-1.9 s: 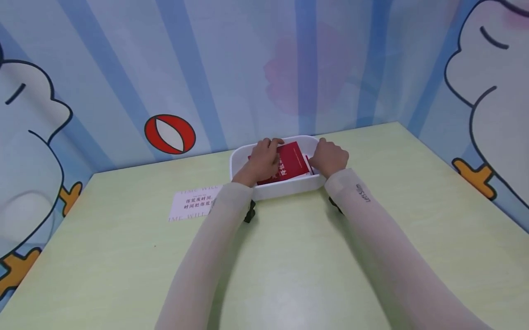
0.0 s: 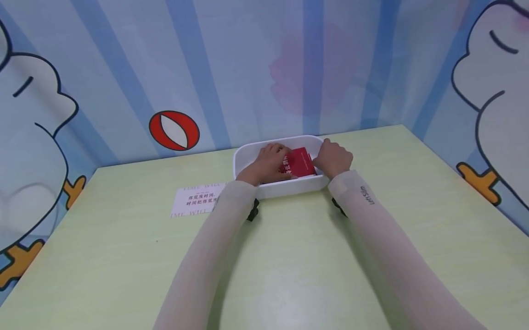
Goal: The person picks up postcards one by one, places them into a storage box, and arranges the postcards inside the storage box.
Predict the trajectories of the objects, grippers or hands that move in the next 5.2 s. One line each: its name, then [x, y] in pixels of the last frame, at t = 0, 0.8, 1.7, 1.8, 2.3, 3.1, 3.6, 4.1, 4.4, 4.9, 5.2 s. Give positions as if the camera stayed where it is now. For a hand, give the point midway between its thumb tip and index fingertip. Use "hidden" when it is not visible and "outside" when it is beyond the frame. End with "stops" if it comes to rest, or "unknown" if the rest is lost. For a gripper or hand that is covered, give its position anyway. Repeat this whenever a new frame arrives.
left hand: [290, 166] [291, 167] [291, 168] [292, 168] [294, 165] [287, 157] [274, 154] [255, 148] [246, 149] [233, 153] unknown

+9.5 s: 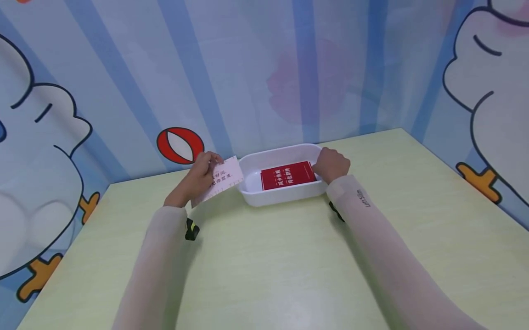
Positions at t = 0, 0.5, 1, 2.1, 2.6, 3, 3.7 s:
pale pink postcard: [216, 182] [235, 174] [254, 172] [274, 169] [280, 170] [283, 171] hidden
left hand: [222, 167] [239, 161] [255, 158] [275, 155] [280, 157] [282, 158] unknown

